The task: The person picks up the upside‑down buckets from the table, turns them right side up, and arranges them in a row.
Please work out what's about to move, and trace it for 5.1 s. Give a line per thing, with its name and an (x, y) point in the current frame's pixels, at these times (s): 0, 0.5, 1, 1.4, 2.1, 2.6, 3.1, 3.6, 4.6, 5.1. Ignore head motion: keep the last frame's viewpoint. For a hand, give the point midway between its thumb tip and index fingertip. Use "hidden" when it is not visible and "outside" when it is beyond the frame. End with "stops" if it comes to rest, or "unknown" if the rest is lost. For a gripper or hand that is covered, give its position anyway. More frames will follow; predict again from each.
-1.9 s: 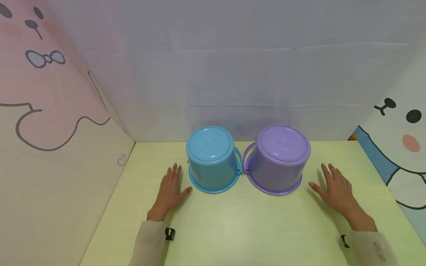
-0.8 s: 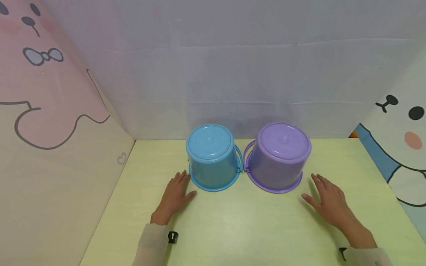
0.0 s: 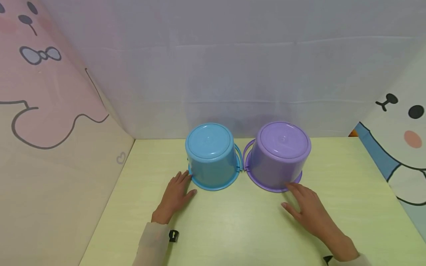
right hand: (282, 194) (259, 196) (241, 192) (233, 189) stops

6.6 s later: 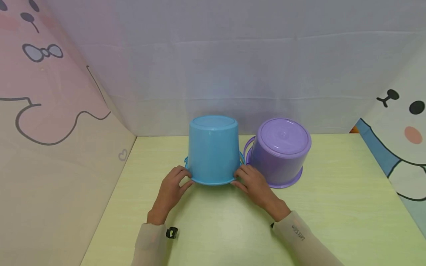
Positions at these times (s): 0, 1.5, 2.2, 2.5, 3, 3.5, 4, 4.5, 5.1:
left hand: (191, 182) (190, 174) (189, 171) (189, 169) (189, 166) (189, 165) (189, 164) (187, 163) (184, 164)
right hand: (232, 182) (235, 176) (236, 173) (236, 171) stops

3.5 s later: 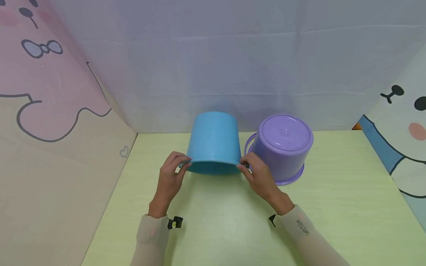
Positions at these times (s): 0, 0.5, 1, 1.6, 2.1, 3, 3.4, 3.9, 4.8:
blue plastic bucket: (214, 144) (214, 148) (213, 150) (213, 151) (212, 151) (211, 150) (212, 150) (213, 152) (215, 154)

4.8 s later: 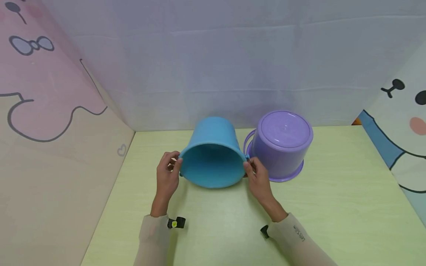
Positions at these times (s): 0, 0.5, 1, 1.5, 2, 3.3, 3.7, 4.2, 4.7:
blue plastic bucket: (213, 152) (212, 152) (210, 152) (210, 153) (211, 152) (208, 146) (209, 145) (208, 143) (206, 141)
left hand: (181, 156) (180, 155) (177, 157) (177, 155) (177, 152) (174, 147) (174, 146) (174, 144) (173, 142)
right hand: (244, 165) (243, 167) (241, 165) (242, 160) (243, 155) (241, 149) (241, 148) (239, 140) (237, 134)

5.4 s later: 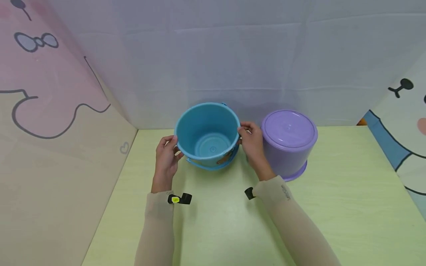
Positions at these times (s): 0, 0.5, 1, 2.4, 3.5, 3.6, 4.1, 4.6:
left hand: (175, 136) (176, 133) (175, 132) (175, 133) (186, 157) (190, 159) (202, 168) (217, 173)
right hand: (238, 125) (237, 122) (237, 122) (236, 121) (244, 154) (246, 156) (254, 165) (265, 171)

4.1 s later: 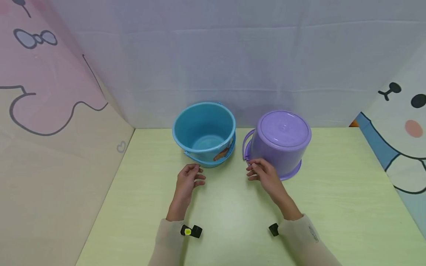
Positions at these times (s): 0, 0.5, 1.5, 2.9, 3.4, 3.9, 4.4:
left hand: (199, 167) (213, 172) (236, 174) (251, 173) (252, 174) (251, 176) (249, 177)
right hand: (250, 164) (260, 170) (284, 174) (297, 171) (296, 177) (295, 181) (295, 184)

